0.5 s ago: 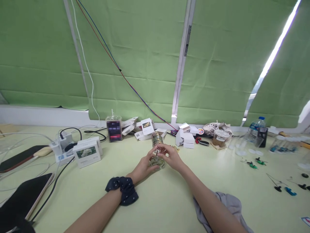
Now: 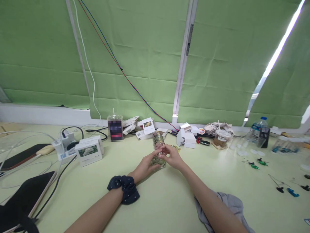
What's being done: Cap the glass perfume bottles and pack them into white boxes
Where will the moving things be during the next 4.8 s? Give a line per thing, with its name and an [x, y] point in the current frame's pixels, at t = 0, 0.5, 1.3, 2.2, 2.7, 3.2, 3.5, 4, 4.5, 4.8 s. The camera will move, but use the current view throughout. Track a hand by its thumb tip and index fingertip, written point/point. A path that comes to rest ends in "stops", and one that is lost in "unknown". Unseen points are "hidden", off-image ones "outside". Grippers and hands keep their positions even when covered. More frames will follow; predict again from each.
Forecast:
white box with flower picture: [130, 129] [130, 129] [130, 129] [129, 132] [135, 143] [139, 147] [145, 148] [148, 146] stops
left hand: [160, 166]/[162, 150] [160, 166]/[162, 151] [132, 139]/[134, 132] [128, 139]/[126, 134] [128, 152]/[131, 151] [131, 156]/[136, 157] [138, 160]/[144, 160] [143, 161]/[143, 147] stops
right hand: [158, 156]/[160, 152] [158, 158]/[160, 152] [158, 172]/[158, 163] [158, 172]/[159, 164] [158, 172]/[159, 165] [155, 173]/[155, 156] [149, 171]/[153, 147] [153, 163]/[154, 150] stops

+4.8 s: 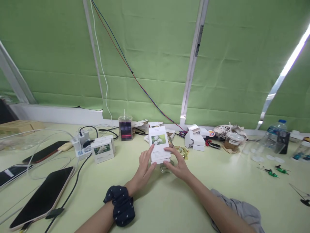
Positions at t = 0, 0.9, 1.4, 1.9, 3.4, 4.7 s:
white box with flower picture: [159, 144] [159, 143] [151, 141] [146, 146] [144, 156] [145, 170]
plain white cardboard insert: [199, 140] [199, 140] [199, 140] [197, 139] [201, 125] [160, 143]
left hand: [155, 161]/[153, 145] [153, 160]/[153, 151] [148, 155]/[145, 151] [146, 155]/[137, 143] [143, 152]/[138, 150] [147, 155]/[144, 154]
right hand: [165, 162]/[165, 150] [166, 159]/[164, 151] [177, 148]/[176, 140] [196, 144]/[201, 139] [208, 130]/[199, 128] [161, 155]/[155, 146]

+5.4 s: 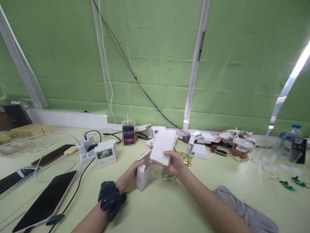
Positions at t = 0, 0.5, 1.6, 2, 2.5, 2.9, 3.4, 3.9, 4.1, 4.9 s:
white box with flower picture: [145, 173] [147, 176] [151, 178] [153, 178] [150, 177] [148, 176] stops
plain white cardboard insert: [163, 147] [154, 153] [147, 156] [149, 156] [146, 156] [142, 154] [141, 155] [148, 156] [148, 155] [148, 162]
left hand: [145, 160]/[151, 154] [145, 156]/[145, 151] [140, 162]/[142, 158] [144, 162]/[146, 153] [142, 162]/[144, 155] [138, 163]/[145, 159] [136, 165]/[146, 159] [141, 163]/[144, 157] [142, 164]/[144, 157] [144, 162]/[146, 165]
right hand: [163, 153]/[157, 143] [151, 159]/[151, 151] [153, 159]/[151, 155] [153, 161]/[154, 159] [155, 163]/[154, 158] [151, 161]/[154, 157] [151, 162]/[155, 157] [152, 165]/[155, 156] [156, 155]/[156, 148] [155, 171]/[154, 171]

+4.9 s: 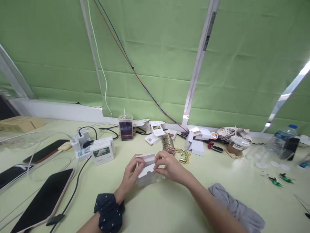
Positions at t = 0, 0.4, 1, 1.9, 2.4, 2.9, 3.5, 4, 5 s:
glass perfume bottle with greenish contents: [166, 174] [166, 174] [168, 170] [171, 178] [172, 172] [162, 151] [153, 166] [151, 165] hidden
small shiny bottle cap: hidden [171, 163] [170, 162] [172, 168] [171, 161] [171, 145] hidden hidden hidden
white box with flower picture: [147, 176] [147, 173] [148, 172] [148, 172] [148, 172] [153, 171] stops
left hand: [143, 163]/[145, 166] [146, 168]/[147, 164] [146, 165]/[146, 162] [145, 168]/[146, 161] [147, 170]/[146, 162] [151, 175]/[151, 162] [150, 170]/[150, 163] [150, 168]/[148, 165] [145, 165]/[143, 161]
right hand: [154, 172]/[154, 172] [170, 168]/[166, 159] [173, 176]/[164, 164] [179, 187]/[165, 176] [173, 176]/[171, 168] [164, 155]/[165, 146] [153, 168]/[151, 157] [153, 167]/[151, 160] [155, 163]/[153, 161]

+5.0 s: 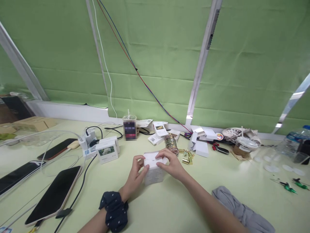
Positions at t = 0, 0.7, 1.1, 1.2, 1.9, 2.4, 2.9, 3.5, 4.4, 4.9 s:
white box with flower picture: [154, 172] [153, 172] [153, 173] [153, 172] [153, 174] [153, 174] [153, 174] [154, 171] [106, 150] [105, 159]
left hand: [147, 164]/[145, 160] [148, 165]/[151, 164] [147, 163]/[142, 157] [148, 164]/[144, 156] [149, 167]/[148, 165] [150, 168]/[148, 167] [151, 169]/[148, 170] [155, 177]/[158, 165] [114, 157]/[112, 148] [125, 163]/[126, 151]
right hand: [157, 163]/[156, 160] [159, 159]/[161, 153] [158, 166]/[158, 156] [159, 165]/[159, 159] [160, 167]/[159, 165] [160, 168]/[160, 165] [160, 170]/[160, 168] [156, 169]/[154, 160] [158, 176]/[153, 175] [156, 178]/[149, 178]

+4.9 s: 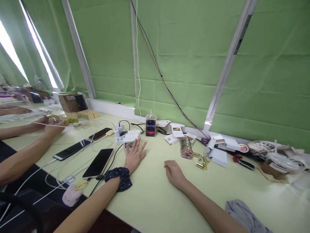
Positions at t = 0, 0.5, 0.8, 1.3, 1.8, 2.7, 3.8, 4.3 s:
glass perfume bottle with pink contents: [186, 153] [186, 153] [186, 153] [186, 153] [186, 153] [187, 150] [177, 158] [178, 162]
left hand: [145, 152]/[147, 142] [146, 151]/[156, 147] [148, 151]/[158, 147] [151, 151]/[155, 151] [158, 146]/[159, 145] [175, 156]/[174, 144] [180, 163]/[177, 157] [182, 168]/[179, 161]
right hand: [169, 171]/[164, 169] [183, 180]/[176, 175] [180, 178]/[175, 175] [173, 173]/[169, 171] [173, 166]/[169, 165] [191, 155]/[192, 148] [206, 151]/[202, 149] [209, 157]/[207, 158]

